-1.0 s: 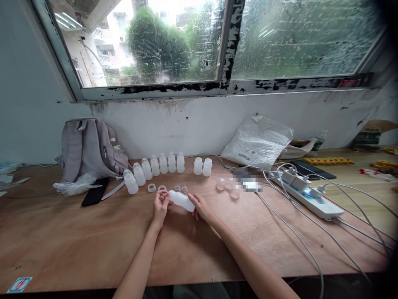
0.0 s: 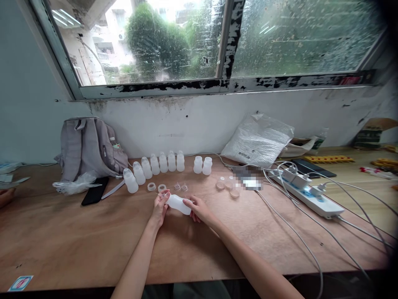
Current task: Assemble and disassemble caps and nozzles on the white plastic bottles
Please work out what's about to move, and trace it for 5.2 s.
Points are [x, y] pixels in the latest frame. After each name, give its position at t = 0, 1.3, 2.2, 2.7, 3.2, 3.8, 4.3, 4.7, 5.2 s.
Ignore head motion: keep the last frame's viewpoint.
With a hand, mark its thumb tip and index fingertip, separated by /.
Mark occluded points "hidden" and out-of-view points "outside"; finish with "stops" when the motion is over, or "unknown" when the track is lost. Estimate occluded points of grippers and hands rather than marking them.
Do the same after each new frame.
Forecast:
white plastic bottle with nozzle: [178, 204] [178, 204] [176, 209] [172, 197] [168, 195] [176, 195] [181, 201] stops
clear dome cap: [220, 184] [220, 184] [220, 184] [220, 184] [215, 185] [205, 185] [195, 191] [194, 194] [194, 196]
left hand: [169, 193]/[168, 191] [165, 192]/[168, 186] [170, 196]/[172, 195] [174, 195]/[174, 190] [171, 196]/[170, 188] [180, 202]/[173, 190] [183, 205]/[181, 196] stops
right hand: [184, 200]/[186, 205] [182, 204]/[182, 212] [178, 211]/[179, 216] [185, 200]/[186, 193] [218, 184]/[224, 175] [207, 184]/[208, 179] [200, 190]/[197, 184] [196, 192]/[195, 189] [196, 194]/[196, 192]

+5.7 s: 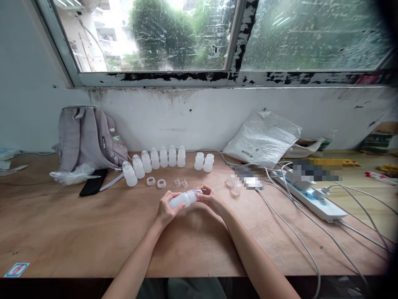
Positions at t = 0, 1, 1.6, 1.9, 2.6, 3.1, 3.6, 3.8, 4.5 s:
white plastic bottle with nozzle: [182, 200] [193, 171] [190, 160] stops
clear dome cap: [197, 195] [205, 165] [193, 152] [191, 150] stops
white screw collar ring: [162, 184] [162, 184] [162, 184] [162, 184] [160, 184] [190, 184] stops
clear silicone nozzle: [185, 184] [185, 184] [185, 184] [185, 184] [184, 184] [196, 184] [192, 186] [189, 186] [188, 184]
left hand: [184, 204]/[183, 195] [172, 190]/[165, 183] [171, 193]/[171, 188] [171, 193]/[171, 188] [167, 190]/[164, 181] [194, 183]/[193, 186] [190, 184]/[189, 183] [185, 182]/[186, 181] [184, 183]/[187, 181]
right hand: [198, 195]/[200, 192] [205, 166]/[205, 160] [191, 154]/[191, 149] [189, 151]/[190, 147] [187, 187]/[182, 181] [200, 187]/[200, 184] [193, 190]/[192, 182] [191, 189]/[191, 189] [189, 190]/[189, 185]

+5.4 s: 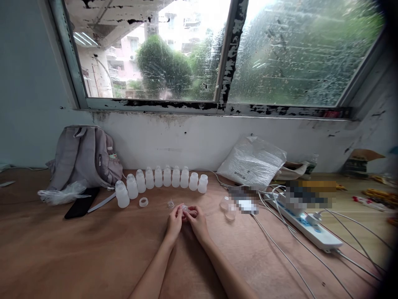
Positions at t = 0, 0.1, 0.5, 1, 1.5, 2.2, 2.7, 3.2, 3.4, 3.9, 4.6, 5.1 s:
white screw collar ring: [184, 210] [184, 210] [186, 211] [188, 213] [188, 213] [188, 214] [187, 214] [185, 214] [186, 210] [183, 209] [179, 210] [174, 209]
clear silicone nozzle: [183, 208] [184, 208] [186, 209] [188, 211] [188, 211] [188, 212] [187, 212] [184, 211] [184, 209] [179, 208] [176, 208] [171, 207]
left hand: [182, 207]/[184, 204] [182, 206]/[184, 204] [186, 208]/[187, 205] [186, 208]/[189, 207] [188, 217]/[190, 209] [186, 220]/[189, 210] [185, 216]/[186, 212] [182, 212]/[184, 208] [185, 210]/[185, 207] [181, 206]/[181, 205] [177, 206]/[177, 206] [171, 205]/[172, 205]
right hand: [185, 211]/[189, 210] [186, 211]/[189, 209] [188, 210]/[191, 210] [186, 211]/[188, 211] [188, 211]/[192, 212] [189, 213]/[192, 214] [188, 214]/[190, 215] [188, 208]/[185, 211] [190, 206]/[187, 208] [188, 208]/[187, 208] [186, 209]/[187, 209] [186, 204]/[187, 198]

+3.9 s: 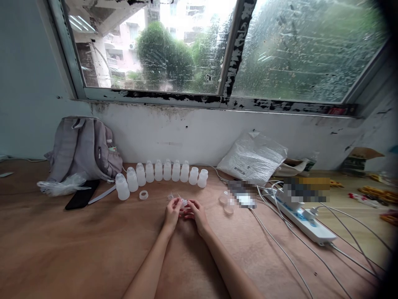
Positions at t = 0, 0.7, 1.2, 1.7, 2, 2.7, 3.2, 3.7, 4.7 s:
white plastic bottle: [193, 176] [193, 176] [193, 176] [193, 175] [193, 188] [189, 202] [187, 205] stops
white screw collar ring: [183, 203] [180, 204] [174, 202] stops
clear silicone nozzle: [180, 201] [176, 201] [171, 201] stops
left hand: [182, 200]/[182, 199] [177, 199]/[177, 199] [171, 199]/[172, 198] stops
right hand: [188, 201]/[187, 202] [187, 203]/[187, 202] [186, 198]/[187, 192] [193, 177]/[194, 171] [194, 181]/[194, 181] [186, 208]/[189, 197] [187, 210]/[188, 199] [186, 211]/[188, 204] [185, 212]/[187, 204]

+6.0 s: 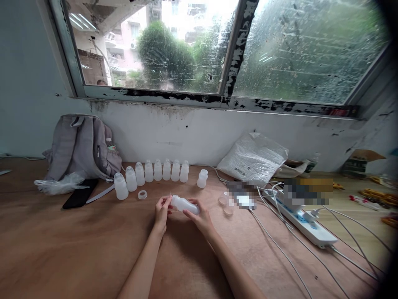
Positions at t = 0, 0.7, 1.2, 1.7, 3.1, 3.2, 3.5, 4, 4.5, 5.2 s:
white plastic bottle: [187, 207] [187, 207] [187, 211] [187, 212] [186, 218] [186, 219] [180, 214] [179, 222] [179, 217] [177, 208]
clear dome cap: [228, 209] [228, 209] [228, 209] [228, 209] [228, 209] [228, 209] [228, 209] [228, 209] [228, 209] [225, 201]
white screw collar ring: [175, 200] [175, 202] [176, 202] [175, 203] [174, 208] [174, 209] [171, 206] [169, 209] [170, 205] [176, 194]
clear silicone nozzle: [171, 199] [171, 200] [172, 199] [171, 200] [168, 203] [167, 203] [166, 200] [163, 202] [165, 197] [175, 186]
left hand: [171, 197]/[172, 199] [172, 197]/[172, 198] [171, 197]/[171, 194] [171, 198]/[173, 197] [177, 200]/[177, 195] [176, 203]/[175, 194] [173, 197]/[175, 196] [173, 206]/[173, 202] [172, 200]/[175, 196] [177, 200]/[181, 199]
right hand: [186, 210]/[188, 202] [186, 212]/[188, 204] [187, 207]/[187, 208] [186, 207]/[187, 209] [186, 206]/[181, 214] [186, 206]/[179, 216] [176, 220]/[179, 212] [179, 219]/[176, 219] [182, 210]/[175, 220] [223, 201]/[226, 197]

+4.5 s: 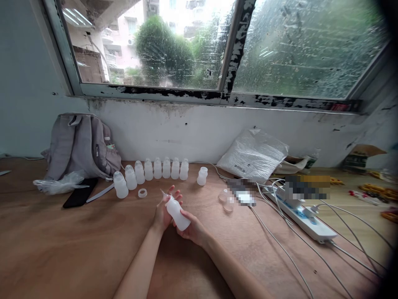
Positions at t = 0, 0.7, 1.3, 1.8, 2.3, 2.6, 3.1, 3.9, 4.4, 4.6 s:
white plastic bottle: [179, 215] [177, 205] [182, 209] [186, 213] [184, 212] [184, 212] [185, 212] [184, 216] stops
clear dome cap: [228, 207] [225, 198] [207, 198] [204, 203] [201, 200] [201, 200] [201, 203] [202, 214] [200, 216] [200, 217]
white screw collar ring: [170, 203] [176, 192] [189, 198] [196, 207] [194, 204] [195, 204] [195, 205] [196, 214] stops
clear silicone nozzle: [165, 195] [175, 184] [195, 192] [202, 204] [199, 200] [200, 200] [200, 203] [202, 214] stops
left hand: [172, 198]/[175, 194] [177, 198]/[181, 197] [183, 202]/[185, 200] [188, 207]/[188, 206] [186, 203]/[187, 205] [186, 204]/[187, 205] [187, 204]/[187, 205] [186, 205]/[187, 208] [177, 202]/[179, 209] [176, 202]/[179, 209]
right hand: [182, 208]/[175, 218] [223, 198]/[227, 194] [211, 193]/[213, 193] [208, 193]/[208, 198] [207, 196]/[205, 191] [207, 199]/[204, 191] [205, 199]/[201, 194] [205, 195]/[195, 205] [200, 197]/[194, 208] [200, 197]/[194, 209]

